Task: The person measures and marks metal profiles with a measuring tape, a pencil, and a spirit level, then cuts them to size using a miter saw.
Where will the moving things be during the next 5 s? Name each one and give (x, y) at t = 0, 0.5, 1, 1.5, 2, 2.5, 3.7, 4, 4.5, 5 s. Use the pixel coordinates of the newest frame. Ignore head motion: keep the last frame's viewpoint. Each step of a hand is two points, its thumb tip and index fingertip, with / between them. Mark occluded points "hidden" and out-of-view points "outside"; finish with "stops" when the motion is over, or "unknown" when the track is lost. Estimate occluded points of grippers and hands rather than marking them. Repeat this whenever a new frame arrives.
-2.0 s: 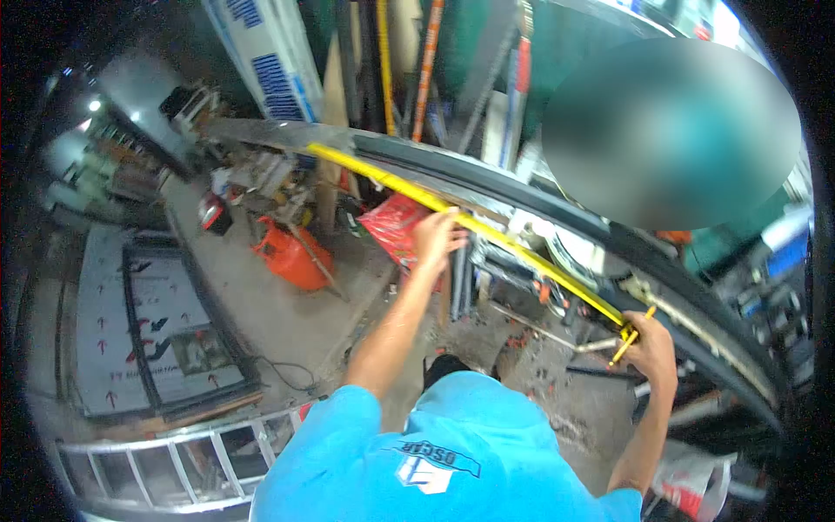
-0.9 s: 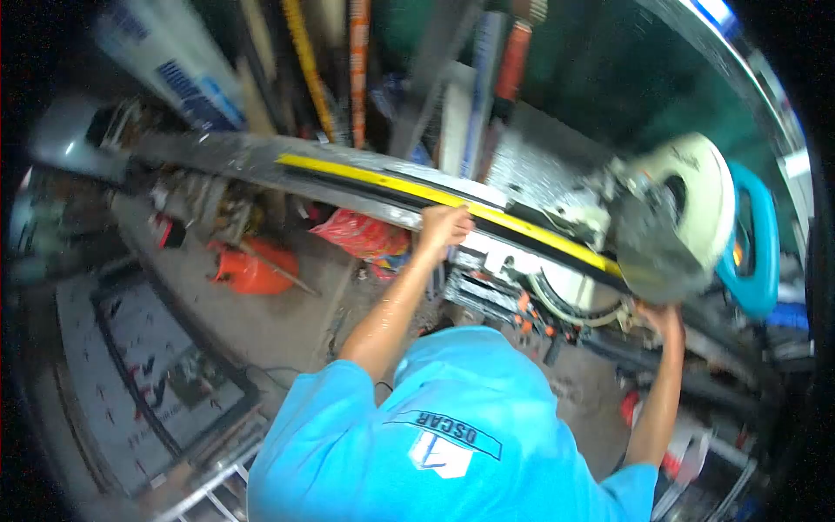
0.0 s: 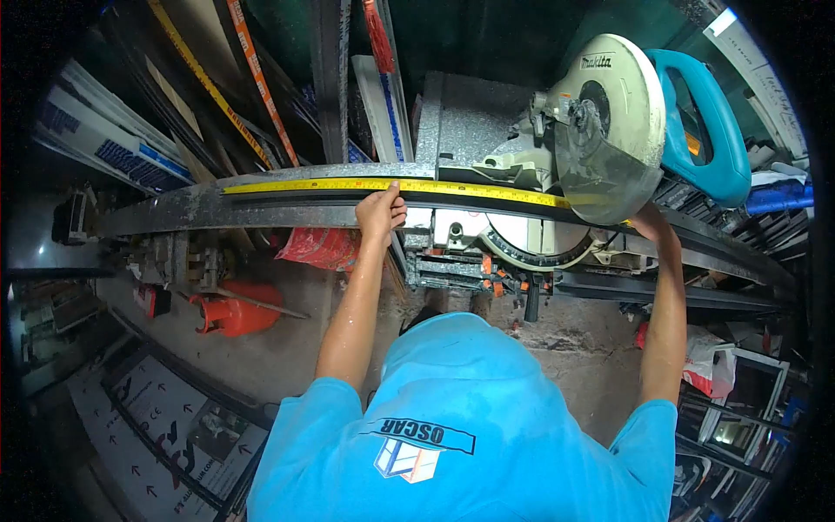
yellow tape measure: (437, 187) (431, 184) (429, 208) (406, 211) (411, 211) (417, 207) (404, 203) (399, 203) stops
yellow pencil: hidden hidden hidden hidden hidden hidden hidden (535, 249) (449, 210) (449, 216)
long black metal profile: (509, 209) (502, 205) (498, 224) (480, 226) (484, 224) (487, 219) (475, 215) (468, 214) (493, 216) (492, 217)
left hand: (395, 182)/(397, 195) (387, 185)/(372, 177) (380, 215)/(373, 204) (366, 215)/(359, 212) (374, 215)/(365, 214) (377, 205)/(367, 204) stops
right hand: (611, 208)/(617, 184) (616, 202)/(622, 187) (618, 213)/(624, 197) (612, 192)/(613, 173) (612, 199)/(612, 180) (632, 181)/(635, 170) (630, 226)/(635, 221) (530, 234)/(535, 271) (416, 205)/(419, 202) (422, 212)/(427, 212)

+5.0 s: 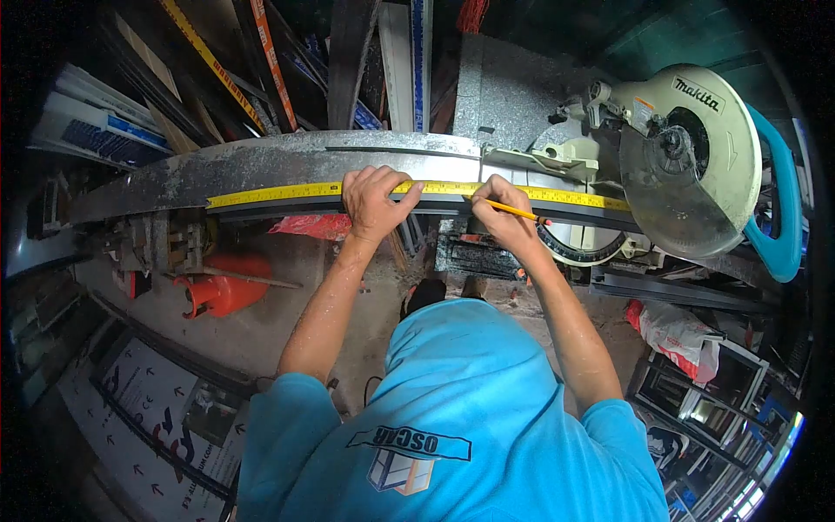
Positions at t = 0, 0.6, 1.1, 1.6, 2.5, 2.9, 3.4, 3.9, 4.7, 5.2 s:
yellow tape measure: (437, 188) (443, 187) (446, 188) (446, 188) (499, 190) (526, 189) (663, 257) (650, 337) (551, 299) (611, 320)
yellow pencil: (506, 209) (506, 207) (508, 207) (508, 205) (642, 289) (676, 198) (674, 272) (655, 354) (550, 290) (620, 324)
long black metal profile: (548, 213) (548, 212) (550, 213) (550, 213) (557, 211) (572, 208) (623, 231) (600, 203) (586, 198) (615, 206)
left hand: (420, 185)/(407, 184) (417, 185)/(406, 184) (419, 185)/(406, 183) (418, 186)/(406, 183) (417, 185)/(406, 180) (412, 183)/(401, 179) (562, 354)/(576, 340) (434, 194)/(421, 172) (505, 186)/(491, 142) (503, 185)/(483, 161)
right hand: (476, 202)/(480, 201) (475, 202)/(478, 201) (475, 201)/(479, 201) (475, 200)/(479, 201) (628, 267)/(622, 272) (637, 200)/(663, 187) (663, 260)/(679, 249) (657, 336)/(660, 334) (540, 313)/(560, 273) (598, 320)/(619, 310)

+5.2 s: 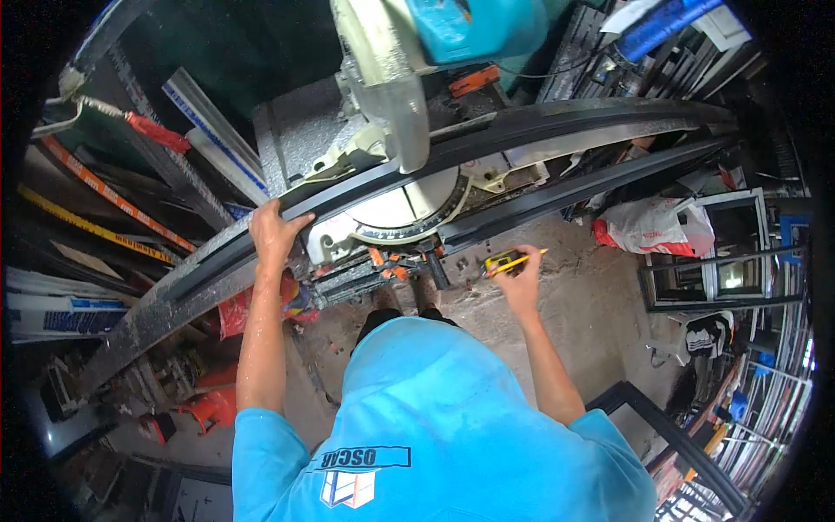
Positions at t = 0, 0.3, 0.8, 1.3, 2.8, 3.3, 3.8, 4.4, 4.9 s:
yellow tape measure: (504, 264) (525, 229) hidden hidden hidden hidden hidden hidden hidden
yellow pencil: (517, 261) (534, 226) (549, 254) (617, 279) (574, 251) outside outside outside (520, 127)
long black metal profile: (437, 157) (437, 156) (427, 158) (392, 174) (397, 170) stops
Makita miter saw head with teal handle: (417, 52) (417, 52) (417, 52) (417, 52) (417, 52) (417, 52) (410, 42) (412, 101) (418, 133)
left hand: (308, 217)/(283, 209) (309, 216)/(285, 209) (300, 222)/(281, 206) (277, 235)/(265, 226) (276, 234)/(257, 217) (315, 212)/(280, 181) (308, 218)/(284, 206) (319, 213)/(286, 209) (323, 213)/(286, 208)
right hand: (486, 272)/(509, 249) (508, 226)/(535, 216) (531, 250)/(551, 239) (603, 267)/(615, 258) (555, 239)/(568, 220) outside outside (430, 35)/(471, 48) (462, 117)/(484, 119)

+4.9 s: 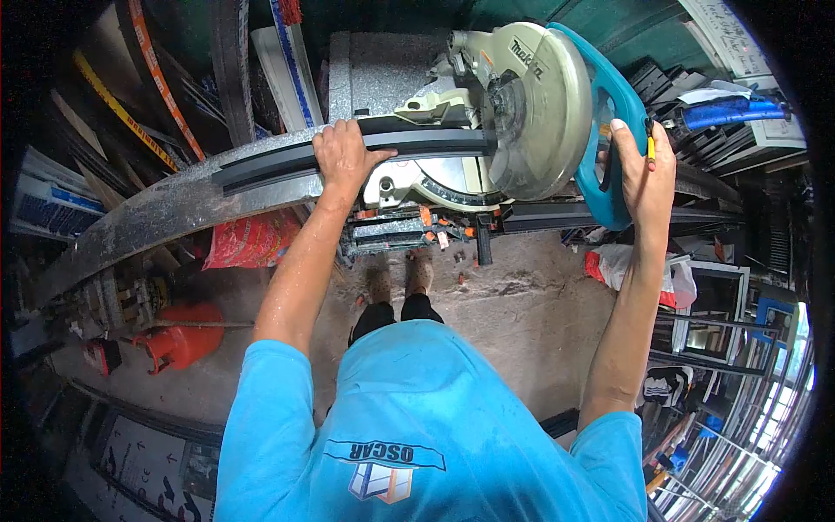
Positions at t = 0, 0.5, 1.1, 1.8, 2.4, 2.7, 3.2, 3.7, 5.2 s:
yellow pencil: (651, 149) (648, 153) (645, 159) (682, 162) (679, 137) (669, 157) (664, 162) (662, 169) (614, 214)
Makita miter saw head with teal handle: (555, 115) (555, 116) (554, 117) (557, 112) (560, 109) (556, 115) (553, 117) (550, 119) (535, 134)
right hand: (616, 121)/(622, 130) (615, 124)/(622, 132) (615, 127)/(625, 133) (657, 106)/(612, 109) (653, 95)/(622, 120) (649, 112)/(616, 129) (646, 117)/(613, 132) (646, 123)/(612, 139) (615, 171)/(588, 173)

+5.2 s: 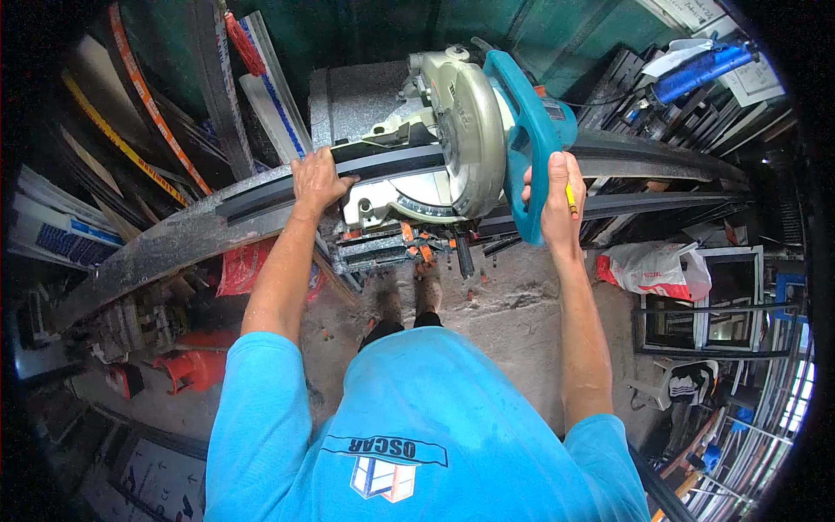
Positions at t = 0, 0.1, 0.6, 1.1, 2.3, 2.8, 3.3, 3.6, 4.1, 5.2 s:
yellow pencil: (570, 198) (570, 198) (567, 199) (558, 206) hidden (606, 33) (634, 17) outside (696, 30) (527, 172)
long black metal profile: (433, 157) (434, 156) (436, 159) (436, 157) (567, 150) (567, 150) (567, 150) (567, 150) (567, 150) (496, 160)
short black metal profile piece: hidden hidden hidden hidden (328, 195) (150, 274) (120, 257) (123, 247) (124, 253) (132, 281)
Makita miter saw head with teal handle: (489, 137) (490, 138) (501, 143) (500, 147) (498, 78) (484, 71) (507, 66) (523, 56) (529, 64) (499, 47)
left hand: (354, 181)/(330, 157) (354, 181)/(329, 157) (354, 179)/(331, 157) (354, 179)/(330, 158) (312, 205)/(310, 191) (149, 291)/(140, 281) (125, 284)/(120, 286) (127, 264)/(121, 261) (134, 277)/(120, 276) (378, 186)/(374, 178)
right hand: (559, 153)/(539, 163) (559, 154)/(539, 162) (557, 155)/(538, 161) (552, 164)/(534, 168) (535, 9)/(536, 28) (571, 24)/(564, 35) (599, 18)/(592, 12) outside (643, 10)/(640, 18) (511, 164)/(516, 154)

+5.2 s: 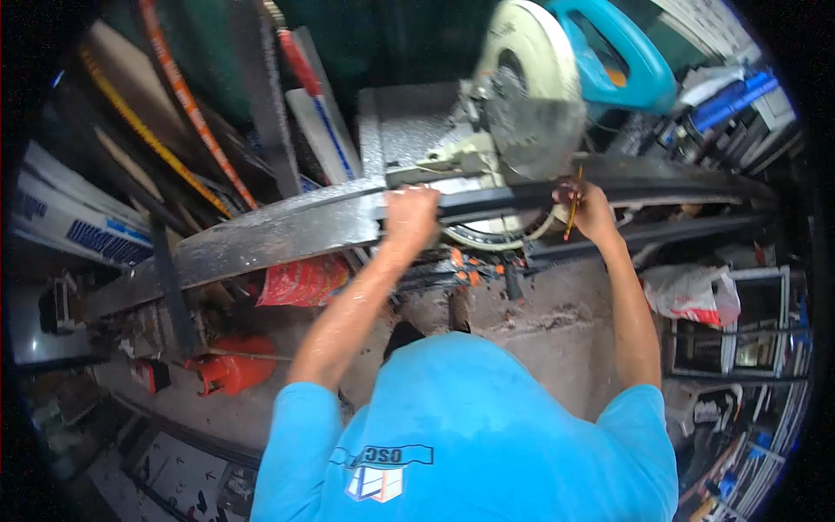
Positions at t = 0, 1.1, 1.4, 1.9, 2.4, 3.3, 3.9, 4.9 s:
yellow tape measure: hidden (580, 264) (587, 290) (488, 282) (376, 199) (419, 182) (437, 180) (413, 185)
yellow pencil: (574, 204) (591, 277) (603, 307) (506, 285) (576, 194) (574, 161) (582, 155) (482, 189)
long black metal profile: (548, 194) (502, 185) stops
left hand: (432, 212)/(428, 205) (412, 252)/(412, 242) (456, 264)/(456, 253) (466, 274)/(460, 256) (229, 231)/(223, 229) (302, 205)/(294, 198) (348, 200)/(342, 194) (348, 199)/(339, 196)
right hand: (559, 196)/(564, 185) (584, 273)/(593, 257) (585, 298)/(595, 286) (481, 295)/(496, 264) (562, 201)/(557, 172) (568, 175)/(570, 151) (568, 155)/(576, 140) (458, 179)/(451, 176)

